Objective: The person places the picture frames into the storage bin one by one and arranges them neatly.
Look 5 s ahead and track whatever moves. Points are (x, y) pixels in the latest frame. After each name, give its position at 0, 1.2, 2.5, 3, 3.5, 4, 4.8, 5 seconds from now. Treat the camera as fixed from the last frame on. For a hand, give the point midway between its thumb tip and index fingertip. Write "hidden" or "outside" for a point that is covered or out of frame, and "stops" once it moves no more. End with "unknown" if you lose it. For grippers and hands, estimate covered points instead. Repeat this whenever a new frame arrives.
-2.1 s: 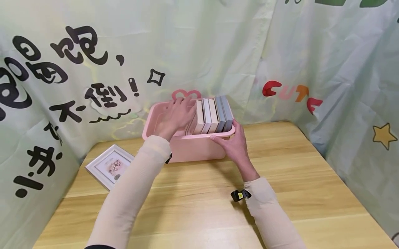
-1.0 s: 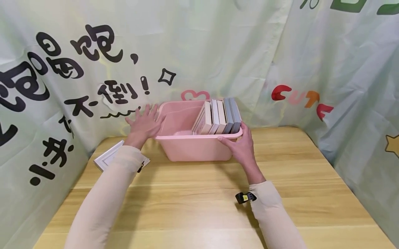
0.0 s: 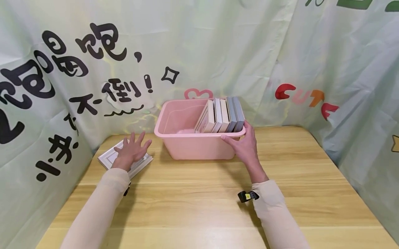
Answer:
white picture frame: (125, 158) (125, 158) (118, 154) (114, 153) (113, 149) (121, 145) (125, 144) (125, 143)
left hand: (150, 136) (148, 162) (143, 147) (137, 141) (132, 132) (128, 124) (127, 118) (126, 115)

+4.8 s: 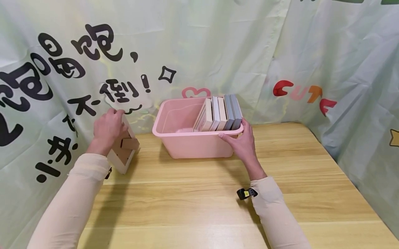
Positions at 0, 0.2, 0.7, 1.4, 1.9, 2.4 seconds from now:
white picture frame: (121, 144) (120, 143) (121, 136) (123, 121) (123, 111) (129, 96)
left hand: (125, 118) (124, 116) (125, 107) (128, 88) (127, 74) (130, 57)

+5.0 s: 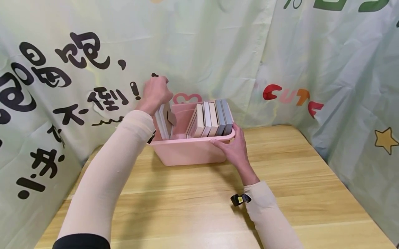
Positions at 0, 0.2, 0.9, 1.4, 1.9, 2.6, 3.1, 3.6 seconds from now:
white picture frame: (164, 119) (167, 121) (171, 124) (174, 126) (177, 126) (183, 125) (190, 125) (191, 124)
left hand: (169, 86) (173, 89) (176, 97) (179, 103) (181, 106) (192, 106) (197, 106) (198, 105)

